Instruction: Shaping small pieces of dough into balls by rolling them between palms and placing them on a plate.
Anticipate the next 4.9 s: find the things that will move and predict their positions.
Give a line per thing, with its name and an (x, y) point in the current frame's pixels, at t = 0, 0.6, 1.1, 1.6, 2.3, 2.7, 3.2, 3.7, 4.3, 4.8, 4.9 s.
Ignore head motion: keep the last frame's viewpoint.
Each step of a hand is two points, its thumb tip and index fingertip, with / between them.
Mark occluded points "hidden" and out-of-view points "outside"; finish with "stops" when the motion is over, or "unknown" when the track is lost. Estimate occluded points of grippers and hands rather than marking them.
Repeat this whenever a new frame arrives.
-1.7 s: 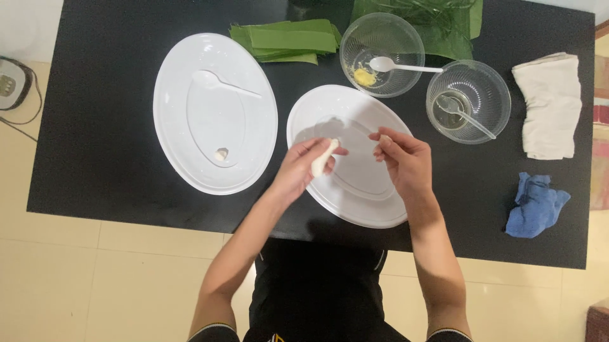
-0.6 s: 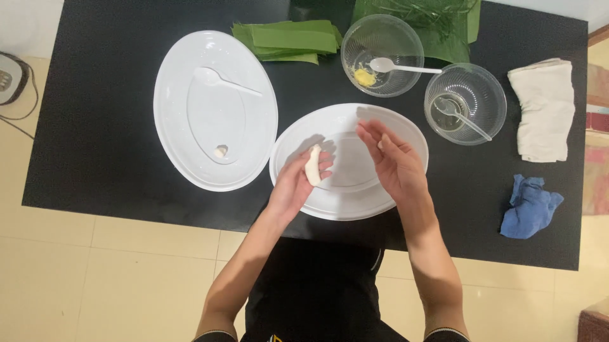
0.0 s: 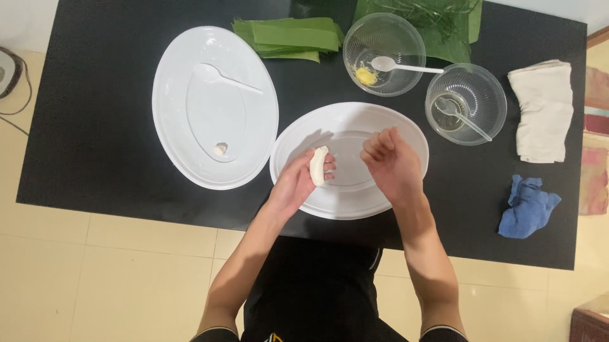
white dough log: (318, 165) (312, 157) (316, 158) (316, 159) (334, 179) (331, 179) (326, 179) (305, 153) (319, 170) (316, 176) (317, 175)
small white dough ball: (381, 140) (380, 137) (384, 134) (374, 138) (272, 135) (262, 138) (250, 140) (241, 142) stops
left hand: (311, 152)/(329, 149) (304, 142)/(324, 143) (307, 142)/(329, 145) (306, 144)/(325, 145) (327, 162)/(334, 157) (331, 168)/(336, 168) (320, 164)/(325, 165) (300, 141)/(312, 129) (319, 160)/(326, 157) (336, 167)/(340, 165) (337, 167)/(341, 162)
right hand: (396, 126)/(392, 149) (385, 131)/(368, 122) (413, 123)/(373, 125) (381, 139)/(374, 128) (265, 148)/(254, 131) (230, 145)/(224, 137) (210, 144)/(218, 138) (296, 129)/(287, 113) (328, 171)/(316, 153) (331, 168)/(324, 161) (330, 172)/(321, 160)

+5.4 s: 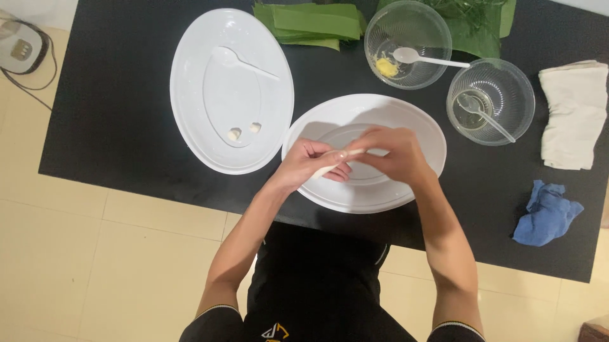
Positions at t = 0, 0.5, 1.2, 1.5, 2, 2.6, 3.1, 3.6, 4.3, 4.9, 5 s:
white dough log: (328, 167) (323, 146) (325, 152) (324, 151) (324, 150) (324, 149) (328, 159) hidden hidden (329, 142) (332, 147)
small white dough ball: hidden (374, 125) (385, 134) (381, 120) (385, 133) (381, 121) (320, 143) (253, 122) (262, 121) (270, 120) (270, 120)
left hand: (346, 157)/(349, 159) (323, 127)/(338, 128) (332, 136)/(343, 134) (329, 135)/(339, 132) (329, 134)/(340, 132) (331, 133)/(341, 131) (328, 137)/(340, 131) (336, 144)/(339, 133) (331, 139)/(341, 135) (314, 121)/(339, 108) (333, 131)/(340, 115)
right hand: (347, 157)/(346, 153) (377, 125)/(375, 117) (380, 136)/(382, 128) (388, 127)/(385, 113) (393, 130)/(379, 124) (388, 125)/(382, 112) (318, 146)/(311, 136) (250, 132)/(244, 119) (254, 133)/(255, 123) (331, 140)/(325, 114) (337, 151)/(329, 125)

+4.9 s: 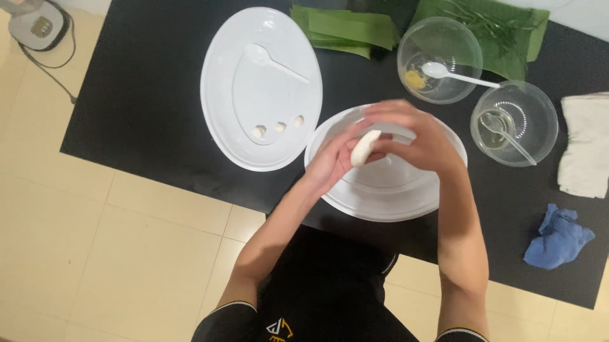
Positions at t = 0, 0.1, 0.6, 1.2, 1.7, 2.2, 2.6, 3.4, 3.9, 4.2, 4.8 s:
white dough log: (364, 148) (366, 153) (366, 176) (367, 173) (353, 153) (352, 154) (352, 154) (353, 157) (354, 157) (354, 156) (357, 165)
small white dough ball: hidden hidden hidden hidden (422, 134) (416, 132) (411, 131) hidden hidden (407, 135) hidden
left hand: (353, 126)/(377, 116) (371, 138)/(376, 122) (389, 161)/(399, 147) (385, 160)/(389, 146) (358, 134)/(367, 132) (353, 134)/(363, 138) (352, 135)/(363, 140) (361, 138)/(364, 137) (362, 138)/(365, 138) (362, 138)/(365, 137) (359, 145)/(363, 141)
right hand: (370, 146)/(368, 121) (374, 158)/(370, 131) (380, 174)/(377, 157) (385, 166)/(387, 159) (428, 132)/(421, 124) (451, 125)/(428, 153) (437, 123)/(413, 120) (449, 121)/(429, 151) (431, 124)/(427, 155) (415, 122)/(399, 115) (360, 126)/(364, 144)

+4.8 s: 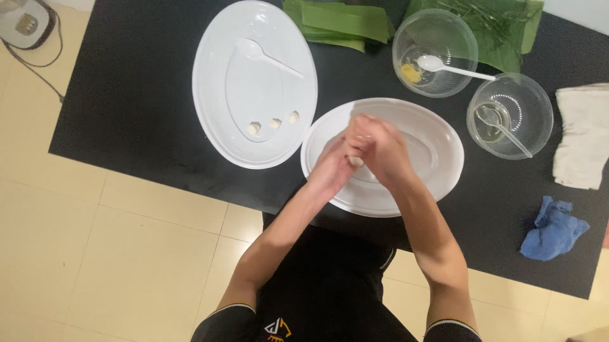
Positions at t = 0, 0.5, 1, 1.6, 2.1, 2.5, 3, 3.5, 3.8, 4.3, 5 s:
white dough log: (355, 161) hidden hidden (340, 152) (347, 148) (352, 144) (379, 159) (423, 143) (422, 152) (407, 148) (395, 157)
small white dough ball: hidden hidden (279, 120) (254, 128) (236, 133) stops
left hand: (357, 140)/(360, 136) (363, 146)/(361, 144) (361, 155)/(363, 149) (353, 144)/(355, 137) (354, 148)/(358, 133) (359, 141)/(358, 125) (380, 171)/(379, 152) (353, 124)/(365, 121) (351, 123)/(361, 121) (363, 130)/(377, 125) (391, 164)/(393, 147)
right hand: (358, 121)/(362, 139) (291, 125)/(281, 121) (272, 132)/(254, 108) (228, 142)/(226, 139) (278, 94)/(276, 93) (353, 164)/(355, 129) (381, 165)/(380, 149) (442, 132)/(423, 152) (452, 131)/(421, 163) (442, 138)/(403, 160) (390, 159)/(390, 142)

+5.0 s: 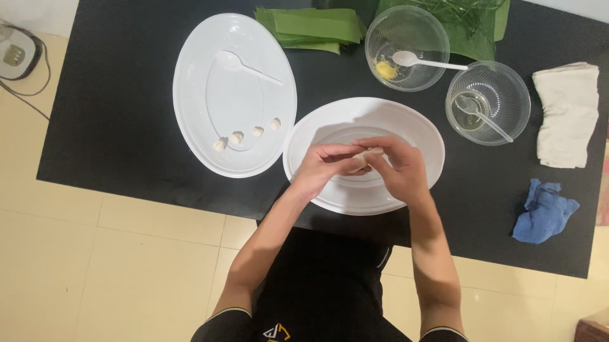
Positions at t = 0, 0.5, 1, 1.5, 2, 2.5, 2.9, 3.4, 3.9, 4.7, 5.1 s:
white dough log: (369, 154) (361, 158) (341, 144) (339, 145) (355, 147) (347, 149) (339, 145) (341, 147) (340, 146) (351, 154) (349, 160)
small white dough ball: hidden hidden (382, 142) (386, 142) (385, 143) (383, 144) (390, 128) (403, 146) (393, 136) (358, 148) (360, 151)
left hand: (367, 162)/(367, 145) (362, 159)/(362, 151) (339, 142)/(337, 136) (340, 141)/(339, 137) (358, 145)/(364, 146) (347, 146)/(350, 143) (337, 135)/(344, 130) (340, 139)/(347, 137) (338, 136)/(346, 135) (355, 152)/(355, 149) (353, 155)/(347, 144)
right hand: (365, 157)/(362, 140) (361, 160)/(356, 152) (383, 141)/(387, 136) (388, 141)/(390, 140) (356, 152)/(363, 145) (388, 141)/(390, 135) (401, 133)/(391, 115) (407, 147)/(403, 140) (397, 138)/(398, 127) (345, 162)/(350, 139) (360, 153)/(362, 147)

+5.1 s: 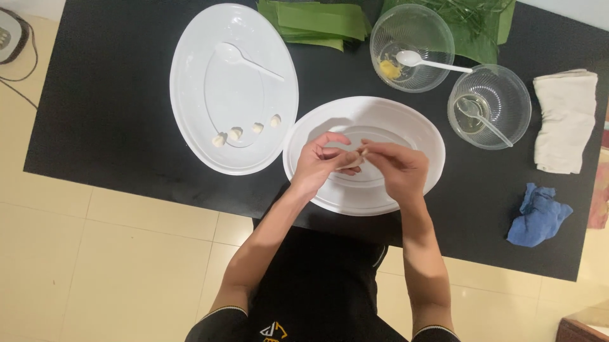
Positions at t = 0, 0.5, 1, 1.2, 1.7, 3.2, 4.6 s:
small white dough ball: (364, 151) (380, 141) (394, 131) (393, 132) (392, 133) hidden hidden
left hand: (357, 155)/(351, 143) (351, 148)/(348, 145) (350, 147)/(347, 143) (349, 146)/(347, 142) (350, 145)/(348, 143) stops
right hand: (365, 153)/(367, 147) (399, 136)/(392, 129) (417, 128)/(396, 115) (426, 128)/(405, 148) (399, 135)/(393, 118) (439, 130)/(414, 156) (440, 126)/(415, 154)

